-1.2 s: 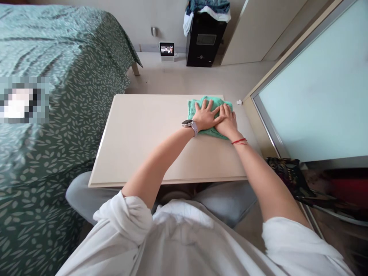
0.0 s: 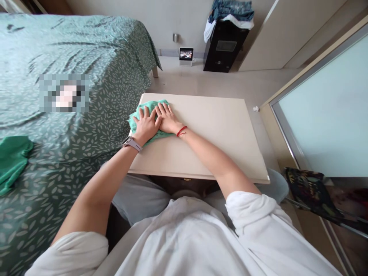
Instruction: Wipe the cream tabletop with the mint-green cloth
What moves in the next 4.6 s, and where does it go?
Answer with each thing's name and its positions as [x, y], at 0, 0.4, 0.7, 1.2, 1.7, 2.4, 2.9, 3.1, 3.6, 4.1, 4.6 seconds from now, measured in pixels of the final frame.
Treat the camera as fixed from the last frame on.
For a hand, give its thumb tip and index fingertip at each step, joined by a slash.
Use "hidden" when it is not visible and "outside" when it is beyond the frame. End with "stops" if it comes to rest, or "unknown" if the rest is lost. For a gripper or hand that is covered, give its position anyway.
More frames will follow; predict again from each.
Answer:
mint-green cloth: [151, 121] [178, 120] [217, 120] [232, 132] [172, 124] [170, 130] [231, 131] [236, 137] [203, 133] [143, 134] [160, 140]
left hand: [159, 117]/[156, 109] [190, 117]/[183, 108] [231, 120]/[225, 110] [244, 135]/[245, 125] [177, 122]/[179, 112] [183, 126]/[175, 117] [247, 132]/[243, 121] [256, 142]/[256, 131] [211, 136]/[214, 125] [148, 132]/[148, 121] [174, 137]/[166, 125]
right hand: [157, 119]/[155, 107] [184, 119]/[182, 107] [222, 121]/[224, 108] [237, 135]/[246, 125] [175, 123]/[181, 112] [178, 128]/[175, 115] [239, 132]/[243, 121] [248, 141]/[255, 132] [208, 136]/[217, 124] [146, 132]/[150, 118] [170, 138]/[166, 125]

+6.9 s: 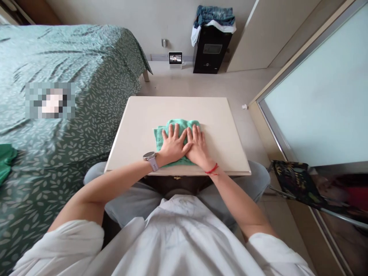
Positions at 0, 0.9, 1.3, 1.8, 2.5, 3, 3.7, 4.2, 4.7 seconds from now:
mint-green cloth: [177, 141] [203, 153] [146, 159] [129, 150] [148, 109] [190, 105] [217, 117] [216, 141] [211, 117]
left hand: [189, 143]/[186, 129] [216, 163]/[215, 145] [156, 167]/[156, 150] [135, 143]/[126, 134] [157, 103]/[154, 98] [204, 97]/[199, 94] [227, 118]/[231, 109] [236, 147]/[235, 129] [226, 115]/[226, 107]
right hand: [186, 143]/[187, 128] [208, 158]/[215, 145] [152, 166]/[155, 147] [130, 146]/[126, 131] [155, 106]/[154, 96] [199, 100]/[198, 94] [223, 119]/[230, 109] [221, 144]/[229, 130] [218, 116]/[223, 106]

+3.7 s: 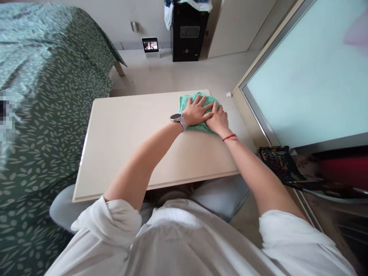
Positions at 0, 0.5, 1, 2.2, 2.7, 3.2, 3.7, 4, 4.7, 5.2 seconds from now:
mint-green cloth: [200, 113] [202, 140] [195, 114] [110, 128] [161, 113] [198, 115] [177, 118] [132, 122] [113, 138] [180, 122]
left hand: [211, 114]/[213, 103] [222, 147]/[219, 126] [209, 111]/[208, 102] [116, 117]/[112, 107] [175, 104]/[169, 96] [213, 113]/[211, 103] [187, 117]/[188, 107] [139, 115]/[142, 106] [125, 127]/[119, 117] [192, 117]/[187, 106]
right hand: [207, 114]/[213, 102] [208, 143]/[214, 126] [201, 112]/[205, 100] [114, 122]/[111, 109] [168, 110]/[166, 97] [206, 115]/[209, 103] [181, 117]/[187, 105] [138, 116]/[142, 104] [123, 132]/[118, 118] [187, 120]/[186, 105]

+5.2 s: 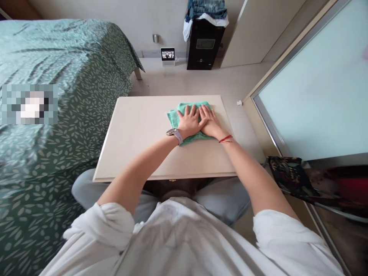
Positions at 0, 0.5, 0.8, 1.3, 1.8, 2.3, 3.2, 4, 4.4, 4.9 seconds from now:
mint-green cloth: [191, 123] [213, 134] [179, 133] [123, 137] [141, 143] [210, 133] [133, 148] [166, 146] [215, 144] [169, 152]
left hand: [203, 118]/[199, 108] [226, 137]/[227, 125] [188, 135]/[190, 121] [128, 134]/[129, 122] [156, 134]/[149, 124] [228, 134]/[221, 120] [141, 145]/[143, 131] [179, 141]/[174, 128] [233, 150]/[231, 133] [179, 154]/[180, 137]
right hand: [198, 122]/[198, 108] [218, 137]/[226, 125] [183, 133]/[190, 120] [126, 134]/[128, 120] [152, 139]/[147, 124] [217, 136]/[220, 121] [137, 146]/[142, 129] [176, 143]/[173, 128] [225, 148]/[230, 135] [174, 151]/[181, 136]

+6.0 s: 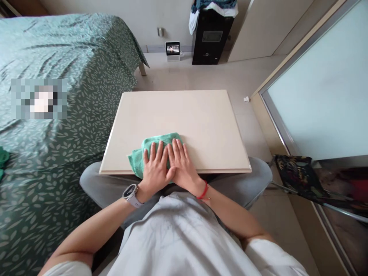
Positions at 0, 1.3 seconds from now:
mint-green cloth: [155, 156] [215, 108]
left hand: [174, 164]/[167, 147] [224, 142]/[237, 133]
right hand: [168, 163]/[167, 145] [221, 103]/[226, 95]

